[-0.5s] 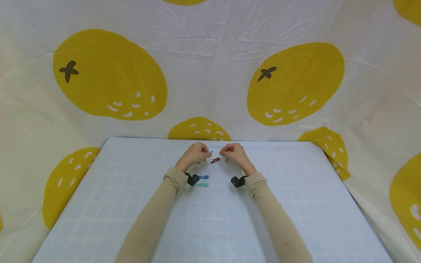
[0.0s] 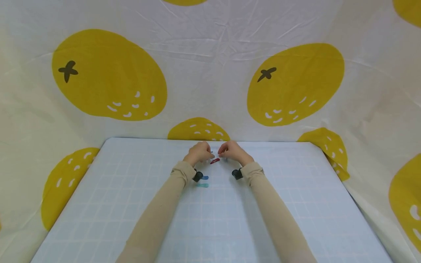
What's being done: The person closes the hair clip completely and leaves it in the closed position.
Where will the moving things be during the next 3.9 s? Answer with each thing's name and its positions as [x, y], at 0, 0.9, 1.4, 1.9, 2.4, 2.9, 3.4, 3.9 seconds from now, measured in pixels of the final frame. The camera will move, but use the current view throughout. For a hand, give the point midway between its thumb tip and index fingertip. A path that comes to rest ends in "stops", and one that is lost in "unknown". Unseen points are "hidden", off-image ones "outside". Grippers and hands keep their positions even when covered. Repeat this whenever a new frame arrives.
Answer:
red snap hair clip: [215, 161] [215, 159] [216, 154] [214, 157] [212, 167] [211, 180] [209, 189] [208, 195]
left hand: [211, 158] [211, 161] [211, 157] [210, 162] [207, 172] [205, 185] [206, 192] [205, 200]
right hand: [218, 155] [218, 159] [218, 156] [217, 159] [215, 172] [214, 184] [213, 192] [213, 199]

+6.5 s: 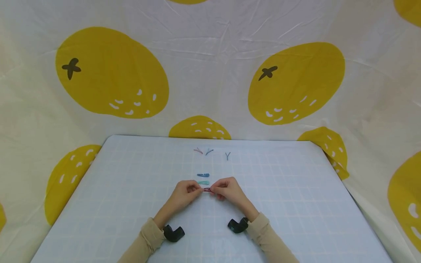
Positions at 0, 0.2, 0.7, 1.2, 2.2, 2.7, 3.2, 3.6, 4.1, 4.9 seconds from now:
left hand: [202, 193] [199, 191] [196, 193] [196, 193] [197, 193] [197, 193] [197, 194] [197, 192] [195, 189] [200, 171]
right hand: [210, 191] [208, 190] [207, 194] [207, 194] [206, 193] [207, 193] [207, 193] [207, 192] [208, 189] [217, 170]

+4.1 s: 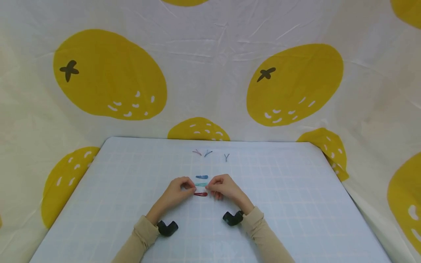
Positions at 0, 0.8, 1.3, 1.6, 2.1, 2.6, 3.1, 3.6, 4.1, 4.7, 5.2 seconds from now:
left hand: [194, 191] [199, 172] [209, 157] [218, 152] [225, 151] [224, 157] [224, 160] [225, 158] [224, 154] [220, 152] [219, 156]
right hand: [207, 191] [216, 171] [225, 154] [228, 149] [230, 151] [230, 154] [229, 156] [228, 155] [225, 156] [222, 156] [224, 161]

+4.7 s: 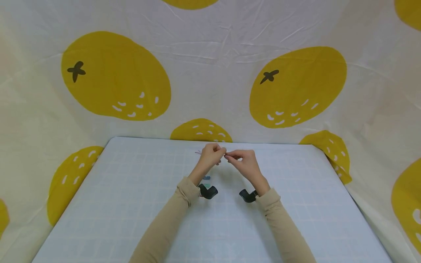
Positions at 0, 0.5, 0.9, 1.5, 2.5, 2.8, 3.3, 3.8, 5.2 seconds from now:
bright blue snap hair clip: [225, 154] [225, 160] [223, 166] [219, 189] [215, 209] [214, 210] [215, 211] [214, 212] [215, 208]
left hand: [223, 153] [222, 156] [220, 169] [213, 192] [210, 215] [210, 216] [210, 217] [208, 216] [210, 211]
right hand: [225, 157] [227, 162] [227, 167] [222, 192] [219, 214] [219, 214] [220, 215] [219, 216] [218, 213]

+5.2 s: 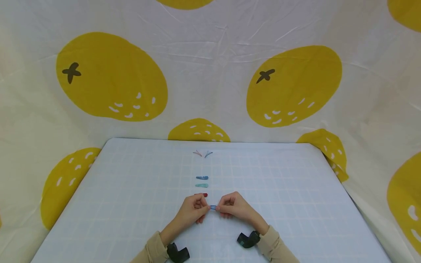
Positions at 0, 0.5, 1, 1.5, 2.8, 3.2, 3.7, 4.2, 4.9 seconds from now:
bright blue snap hair clip: [213, 207] [214, 205] [215, 202] [215, 197] [217, 174] [218, 169] [218, 169] [218, 173] [217, 177]
left hand: [208, 211] [208, 208] [208, 205] [209, 201] [211, 175] [212, 170] [213, 170] [212, 174] [212, 178]
right hand: [216, 213] [218, 209] [220, 206] [220, 201] [222, 178] [222, 170] [223, 171] [222, 175] [222, 179]

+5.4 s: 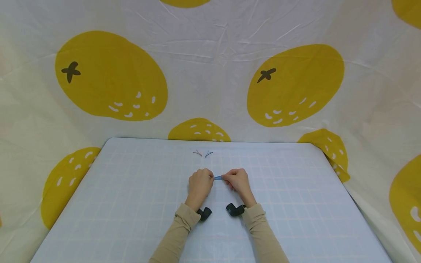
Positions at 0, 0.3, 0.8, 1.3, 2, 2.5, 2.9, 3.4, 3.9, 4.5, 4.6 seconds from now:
left hand: [212, 179] [212, 178] [212, 178] [211, 178] [211, 179] [211, 178] [211, 176] [207, 169] [201, 160] [203, 152] [203, 153]
right hand: [223, 179] [223, 179] [223, 178] [223, 178] [223, 178] [223, 176] [225, 171] [227, 165] [227, 154] [219, 146] [218, 146]

